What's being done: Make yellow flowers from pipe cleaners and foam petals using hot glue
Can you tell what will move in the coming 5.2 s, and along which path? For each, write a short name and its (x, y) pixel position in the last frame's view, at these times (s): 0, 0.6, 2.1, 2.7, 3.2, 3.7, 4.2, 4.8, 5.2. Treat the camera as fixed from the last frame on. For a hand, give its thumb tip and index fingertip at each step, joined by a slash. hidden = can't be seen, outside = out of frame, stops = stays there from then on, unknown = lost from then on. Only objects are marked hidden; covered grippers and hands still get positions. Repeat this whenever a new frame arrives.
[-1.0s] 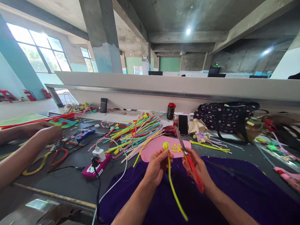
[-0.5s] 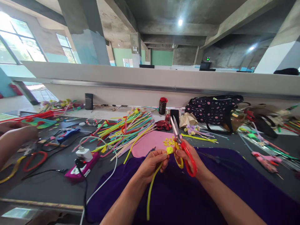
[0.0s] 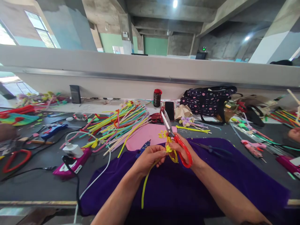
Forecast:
yellow pipe cleaner flower with stem: (149, 173) (150, 165) (161, 167) (157, 167) (163, 171) (163, 171) (162, 169) (160, 169) (160, 171)
left hand: (167, 152)/(165, 157) (159, 146)/(159, 149) (164, 148)/(164, 153) (159, 145)/(161, 150) (163, 147)/(165, 151) (165, 150)/(166, 154) (158, 143)/(160, 146) (165, 149)/(164, 154) (166, 150)/(165, 155)
right hand: (170, 144)/(168, 136) (176, 136)/(171, 134) (169, 151)/(172, 135) (170, 147)/(171, 135) (169, 148)/(171, 135) (168, 147)/(170, 135) (167, 149)/(169, 135) (171, 149)/(170, 134) (171, 147)/(170, 135)

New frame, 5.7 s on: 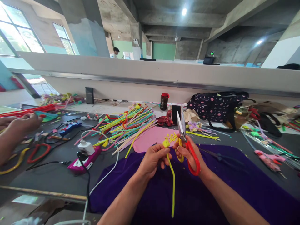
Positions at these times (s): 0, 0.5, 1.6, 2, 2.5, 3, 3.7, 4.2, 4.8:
yellow pipe cleaner flower with stem: (172, 171) (170, 170) (171, 167) (170, 164) (171, 167) stops
scissors with red and yellow handles: (185, 142) (175, 153) (172, 155) stops
left hand: (169, 149)/(169, 153) (164, 145)/(163, 149) (162, 146)/(162, 147) stops
right hand: (179, 147)/(178, 137) (174, 158)/(171, 142) (173, 159)/(170, 144) (173, 158)/(171, 143) (174, 159)/(171, 144) (174, 160)/(170, 145) (173, 160)/(170, 146) stops

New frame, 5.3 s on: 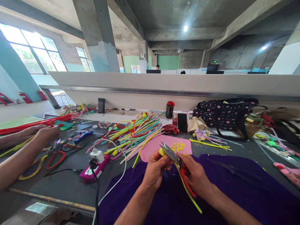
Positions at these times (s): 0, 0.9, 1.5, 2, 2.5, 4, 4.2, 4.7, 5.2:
yellow pipe cleaner flower with stem: (181, 178) (177, 179) (170, 186) (167, 176) (175, 183) (181, 187) stops
scissors with red and yellow handles: (180, 165) (187, 159) (207, 178) (204, 177) (207, 184) stops
left hand: (169, 156)/(169, 155) (168, 155)/(169, 158) (178, 170)/(178, 171) (167, 152)/(169, 153) (184, 162)/(182, 167) (189, 170)/(187, 174) (189, 171)/(188, 174) stops
right hand: (182, 170)/(177, 155) (182, 164)/(182, 151) (210, 183)/(200, 169) (214, 187)/(202, 172) (189, 169)/(181, 154) (193, 178)/(186, 165) (192, 176)/(188, 168) stops

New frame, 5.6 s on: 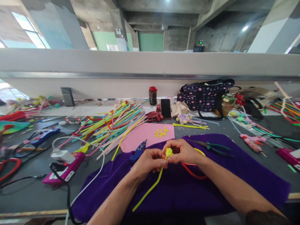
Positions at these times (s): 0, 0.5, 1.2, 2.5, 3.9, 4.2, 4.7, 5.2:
yellow pipe cleaner flower with stem: (160, 174) (156, 167) (159, 164) (161, 167) (151, 163) (150, 164) (152, 162) (149, 162)
left hand: (168, 163)/(166, 162) (153, 149)/(157, 152) (147, 153)/(150, 153) (148, 151)/(149, 139) (150, 148)/(150, 150) (150, 148)/(152, 150) (145, 144)/(145, 147) (140, 143)/(143, 144)
right hand: (168, 163)/(164, 155) (163, 158)/(161, 151) (151, 156)/(158, 159) (152, 153)/(155, 159) (155, 145)/(151, 139) (151, 147)/(146, 140) (145, 150)/(147, 153) (146, 156)/(149, 163)

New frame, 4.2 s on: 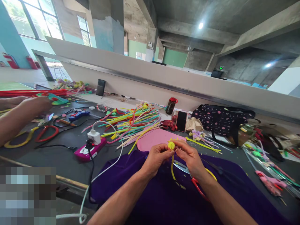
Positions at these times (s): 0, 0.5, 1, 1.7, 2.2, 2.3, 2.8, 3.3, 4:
yellow pipe cleaner flower with stem: (172, 165) (173, 164) (171, 163) (157, 165) (154, 159) (155, 160) (157, 160) (160, 155) (160, 153)
left hand: (175, 151)/(173, 154) (170, 146)/(168, 149) (166, 144)/(167, 146) (161, 139)/(160, 141) (164, 140)/(164, 143) (165, 142)/(164, 145) (167, 139)/(167, 140) (169, 138)/(169, 140) (170, 139)/(167, 140)
right hand: (176, 151)/(171, 143) (169, 151)/(168, 155) (170, 157)/(169, 164) (177, 202)/(175, 209) (172, 144)/(170, 145) (170, 145)/(169, 146) (173, 138)/(173, 140) (175, 138)/(174, 137) (171, 141)/(170, 140)

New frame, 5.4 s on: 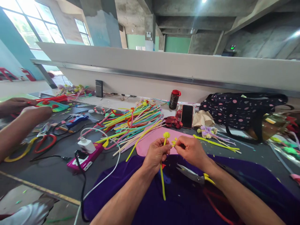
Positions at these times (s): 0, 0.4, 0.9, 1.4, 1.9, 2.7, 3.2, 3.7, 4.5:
yellow pipe cleaner flower with stem: (161, 163) (161, 164) (160, 167) (160, 166) (159, 165) (159, 167) (159, 167) (159, 168) (144, 159)
small bunch of yellow flower stamens: (174, 142) (174, 143) (176, 143) (174, 143) (172, 147) (174, 146) (176, 146) (176, 146) (158, 136)
left hand: (173, 146)/(169, 145) (171, 145)/(168, 145) (171, 146)/(169, 143) (174, 146)/(170, 146) (173, 146)/(169, 145) (175, 147)/(173, 150) (177, 150)/(173, 152) (175, 148)/(173, 153) (157, 137)/(154, 139)
right hand: (178, 147)/(178, 150) (177, 147)/(178, 148) (181, 147)/(179, 146) (176, 150)/(176, 152) (173, 149)/(172, 147) (175, 146)/(176, 148) (178, 146)/(179, 149) (178, 146)/(177, 148) (158, 176)/(165, 167)

